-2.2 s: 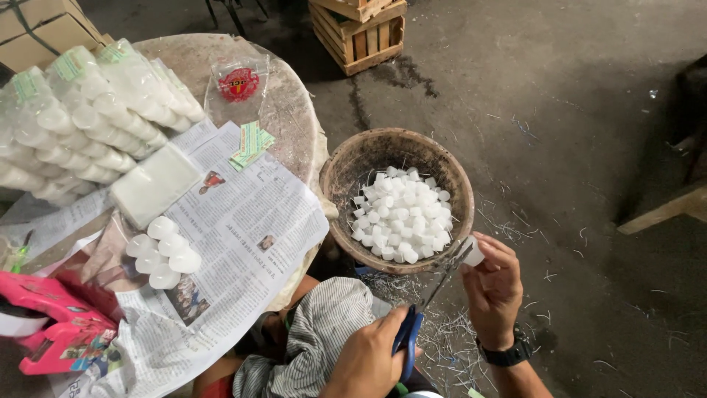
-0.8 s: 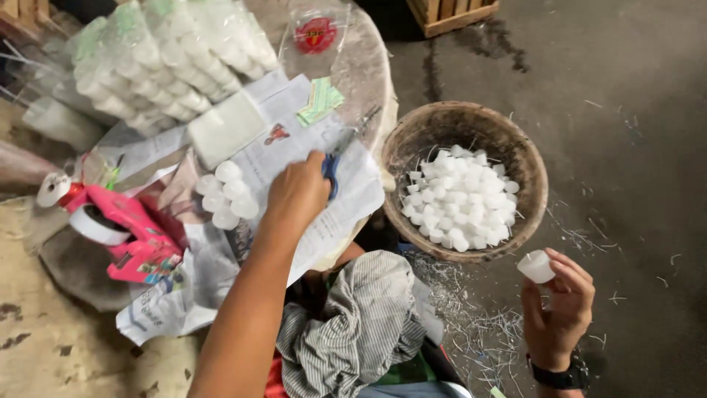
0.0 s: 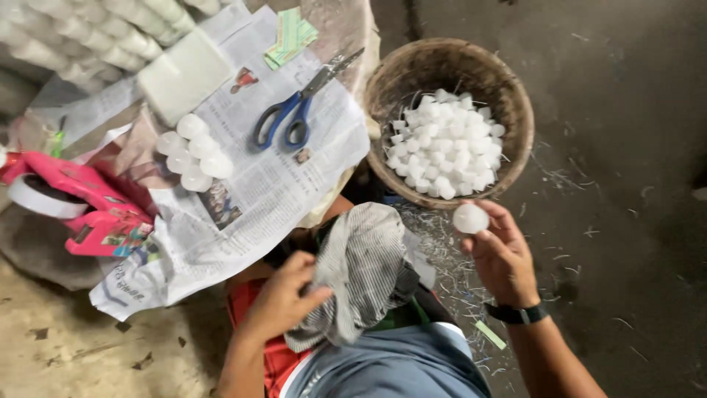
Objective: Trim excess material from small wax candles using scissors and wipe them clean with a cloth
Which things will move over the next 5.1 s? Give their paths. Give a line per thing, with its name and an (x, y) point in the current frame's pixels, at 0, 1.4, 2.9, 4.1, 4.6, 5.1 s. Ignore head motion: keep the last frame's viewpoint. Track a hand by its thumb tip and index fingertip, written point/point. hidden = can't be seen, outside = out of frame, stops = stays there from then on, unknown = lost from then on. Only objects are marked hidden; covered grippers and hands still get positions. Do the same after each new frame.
blue-handled scissors: (302, 99) (302, 99) (302, 99) (302, 99) (302, 99) (300, 118)
grey striped cloth: (359, 271) (368, 264) (382, 250) (390, 268) (379, 262) (379, 262)
small white wax candle: (470, 219) (449, 239) (431, 232) (211, 199) stops
left hand: (330, 290)/(332, 280) (422, 291)/(412, 272) (404, 265)/(395, 247) (342, 301)/(338, 291) (295, 240)/(278, 238) (288, 176)/(276, 148)
right hand: (479, 233)/(478, 205) (456, 253)/(443, 228) (423, 250)/(418, 223) (299, 160)/(303, 134) (474, 163)/(483, 155) (438, 126)/(435, 125)

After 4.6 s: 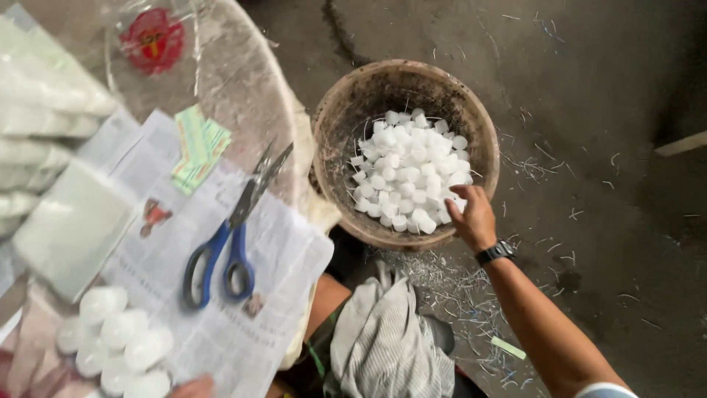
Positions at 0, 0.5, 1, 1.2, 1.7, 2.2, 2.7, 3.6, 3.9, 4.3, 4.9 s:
blue-handled scissors: (234, 227) (234, 234) (229, 227) (230, 231) (325, 301) (451, 356) (485, 377) (476, 396) outside outside (462, 397)
small white wax candle: hidden hidden hidden (404, 148) (476, 201) (528, 291) (530, 325) (555, 342) (572, 343) (550, 311) (538, 339)
left hand: (270, 375)/(249, 383) (240, 300)/(216, 273) (218, 288)/(197, 263) (208, 297)/(198, 256) (378, 339)/(359, 284) outside/(428, 324) outside/(466, 342) outside/(451, 367) outside/(460, 386) outside/(411, 356) outside/(421, 336)
right hand: (446, 202)/(452, 189) (395, 156)/(392, 154) (385, 158)/(390, 148) (399, 148)/(405, 140) (492, 206)/(473, 194) (549, 308)/(530, 259) (549, 350)/(521, 292) (557, 369)/(567, 322) (563, 358)/(591, 340) (568, 347)/(562, 285) (580, 365)/(539, 315)

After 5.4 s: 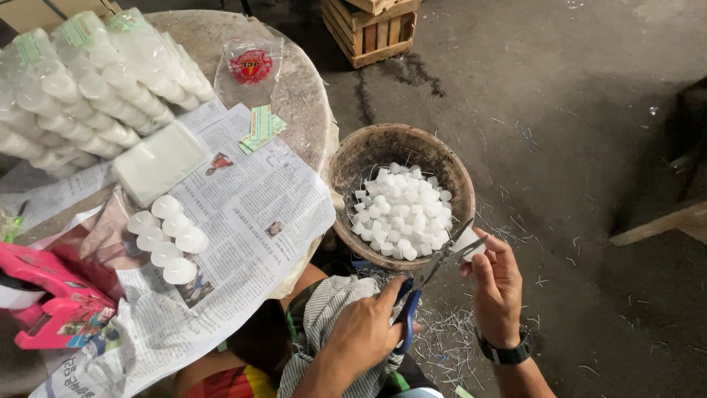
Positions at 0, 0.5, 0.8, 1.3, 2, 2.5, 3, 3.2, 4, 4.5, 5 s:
blue-handled scissors: (418, 284) (371, 238) (277, 177) (256, 185) stops
grey striped cloth: (331, 323) (331, 323) (331, 323) (336, 343) (361, 318) (369, 316) (351, 324) (352, 322) (360, 303) (363, 310) (360, 311)
small white wax candle: (468, 244) (470, 238) (470, 244) (447, 256) (403, 299) (411, 290) (416, 282) (414, 276) (400, 281) (405, 290) (401, 296)
left hand: (420, 327)/(400, 276) (364, 271)/(364, 235) (256, 199)/(261, 200) (334, 315)/(300, 328) (374, 294)/(365, 273) (390, 291)/(374, 276) (402, 313)/(391, 291) (392, 305)/(380, 288) (381, 290)/(367, 271) (382, 290)/(372, 268) (373, 288)/(362, 270)
right hand: (480, 257)/(477, 234) (491, 246)/(475, 229) (488, 248)/(471, 238) (459, 267)/(451, 246) (410, 308)/(401, 284) (420, 291)/(405, 273) (429, 281)/(413, 266) (429, 278)/(413, 265) (409, 289)/(397, 263) (416, 288)/(398, 270) (410, 294)/(392, 264)

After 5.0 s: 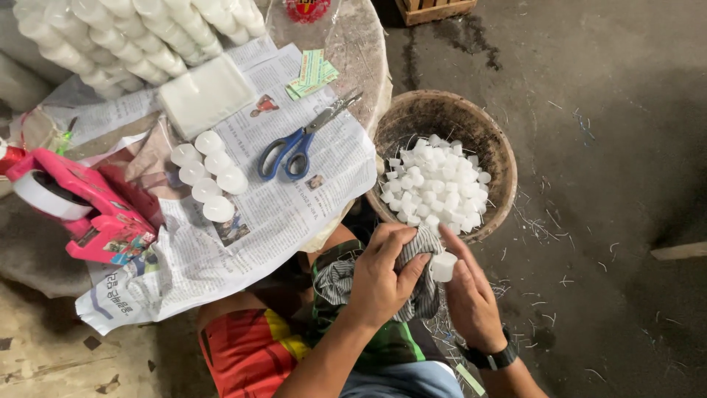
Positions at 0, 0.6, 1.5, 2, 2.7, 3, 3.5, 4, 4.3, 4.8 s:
blue-handled scissors: (306, 134) (306, 134) (306, 134) (306, 134) (306, 134) (306, 134) (306, 134) (313, 124) (305, 133) (322, 133)
grey striped cloth: (400, 274) (385, 260) (407, 269) (382, 305) (385, 311) (359, 293) stops
small white wax candle: (443, 266) (439, 279) (423, 262) (430, 206) (246, 187) (243, 193) stops
small white wax candle: hidden hidden hidden hidden hidden hidden hidden hidden (455, 178) (467, 189)
left hand: (425, 253)/(415, 233) (366, 213)/(368, 207) (389, 219)/(401, 209) (352, 275)/(367, 267) (333, 323)/(335, 303) (303, 286)/(308, 227) (462, 215)/(466, 188) (312, 139)/(298, 121) (311, 145)/(294, 127) (316, 158)/(311, 122)
right hand: (457, 266)/(440, 233) (460, 278)/(417, 261) (420, 277)/(409, 244) (431, 219)/(430, 191) (240, 200)/(246, 182) (324, 215)/(318, 171) (470, 181)/(453, 157) (457, 186)/(461, 187) (447, 181)/(447, 184) (477, 188)/(478, 192)

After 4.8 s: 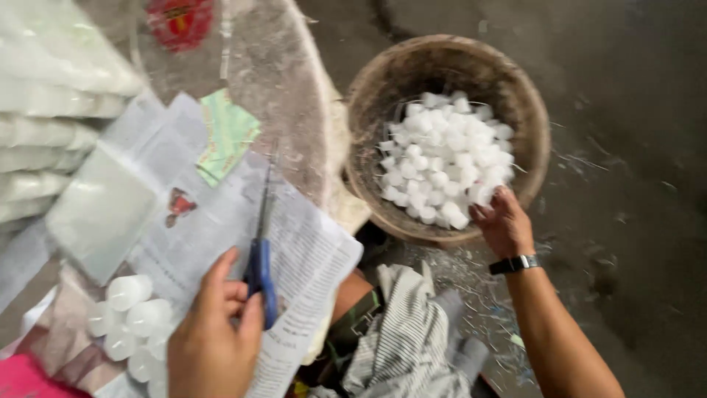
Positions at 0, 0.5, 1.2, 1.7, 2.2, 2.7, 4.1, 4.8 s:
blue-handled scissors: (261, 245) (472, 369) outside outside outside outside (203, 368) (203, 368)
grey striped cloth: (400, 337) (400, 337) (400, 337) (400, 337) (400, 337) (400, 337) (400, 337) (389, 380)
small white wax candle: (483, 195) (545, 312) (575, 395) outside outside outside (566, 384) outside
left hand: (261, 301)/(234, 254) outside/(485, 377) outside/(506, 383) outside outside outside outside/(360, 390) outside
right hand: (495, 191)/(499, 195) (565, 325)/(559, 288) outside/(566, 353) outside/(612, 365) outside/(612, 375) outside outside/(576, 361) outside

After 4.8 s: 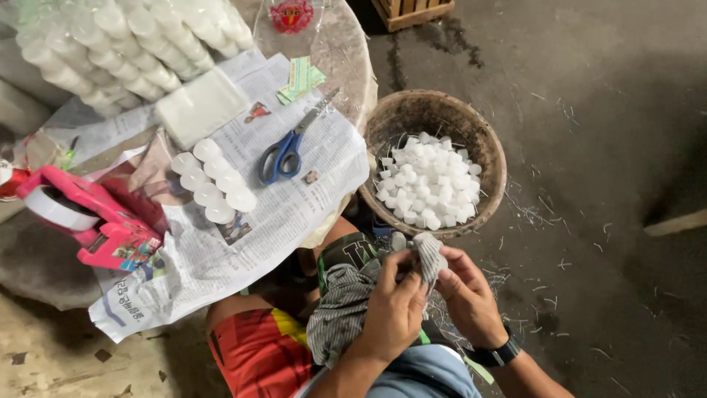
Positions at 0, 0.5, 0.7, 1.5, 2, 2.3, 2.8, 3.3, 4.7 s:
grey striped cloth: (365, 296) (364, 301) (361, 297) (377, 288) (368, 293) (374, 294) (363, 296) stops
left hand: (428, 284)/(431, 262) (416, 274)/(421, 261) (427, 292)/(426, 286) (383, 243)/(384, 253) (430, 289)/(437, 268) (397, 272)/(404, 259) (419, 273)/(416, 267) (427, 272)/(423, 269) (415, 269)/(422, 278)
right hand: (444, 274)/(438, 252) (460, 266)/(439, 260) (454, 266)/(450, 247) (437, 287)/(439, 252) (445, 274)/(437, 258) (449, 274)/(434, 250) (448, 280)/(445, 265) (446, 292)/(447, 265) (428, 267)/(435, 242)

